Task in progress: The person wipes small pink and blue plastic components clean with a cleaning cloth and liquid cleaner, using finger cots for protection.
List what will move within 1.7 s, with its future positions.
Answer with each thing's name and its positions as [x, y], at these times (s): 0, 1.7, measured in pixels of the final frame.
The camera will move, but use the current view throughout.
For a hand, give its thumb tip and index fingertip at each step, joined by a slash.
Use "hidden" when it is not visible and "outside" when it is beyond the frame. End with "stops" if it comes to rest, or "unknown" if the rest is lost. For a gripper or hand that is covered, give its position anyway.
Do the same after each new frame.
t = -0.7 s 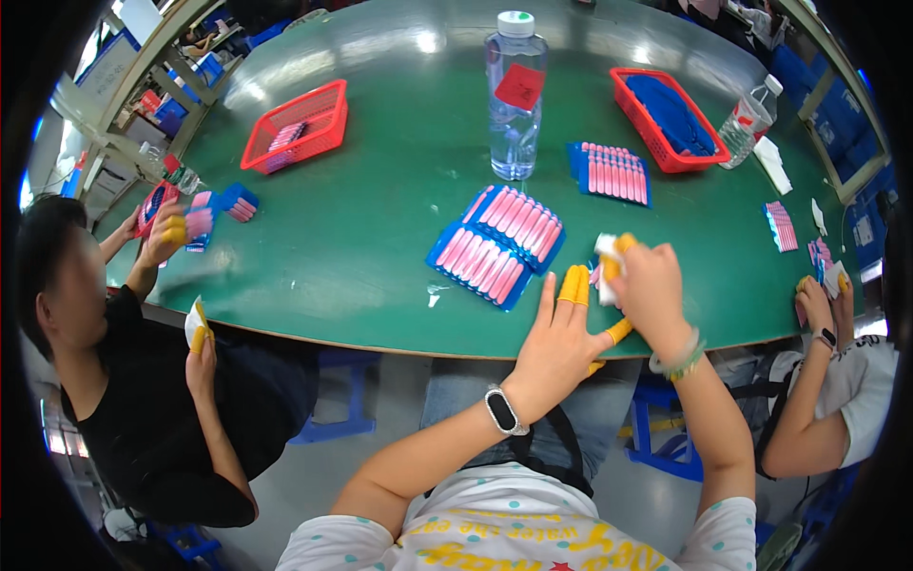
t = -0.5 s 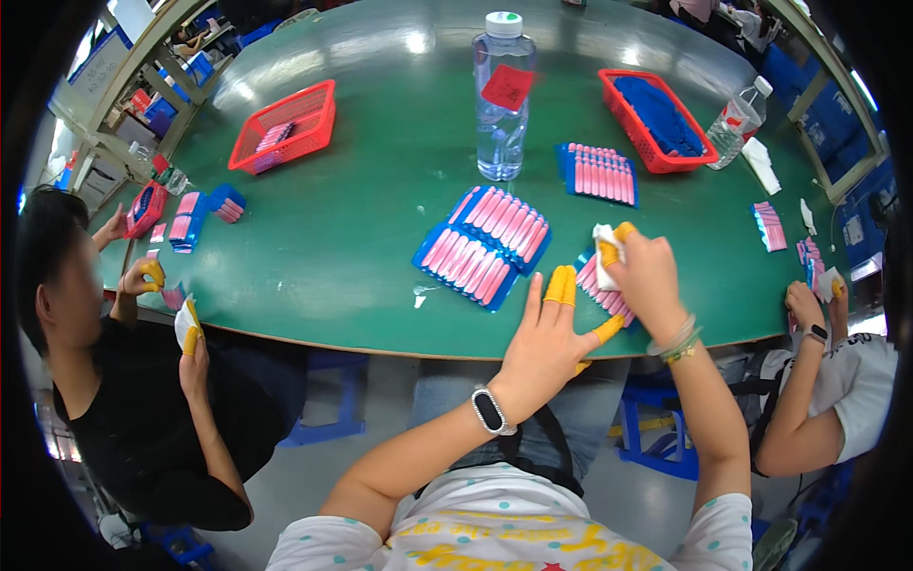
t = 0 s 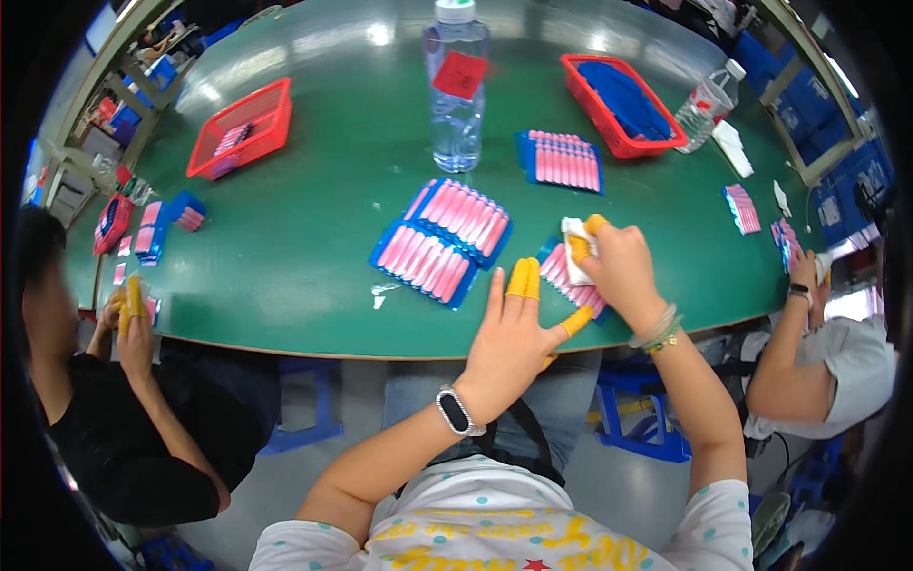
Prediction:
white cleaning cloth: [575, 248] [625, 277]
left hand: [551, 347]/[583, 312] [560, 358]/[560, 293]
right hand: [570, 264]/[578, 252] [629, 281]/[638, 265]

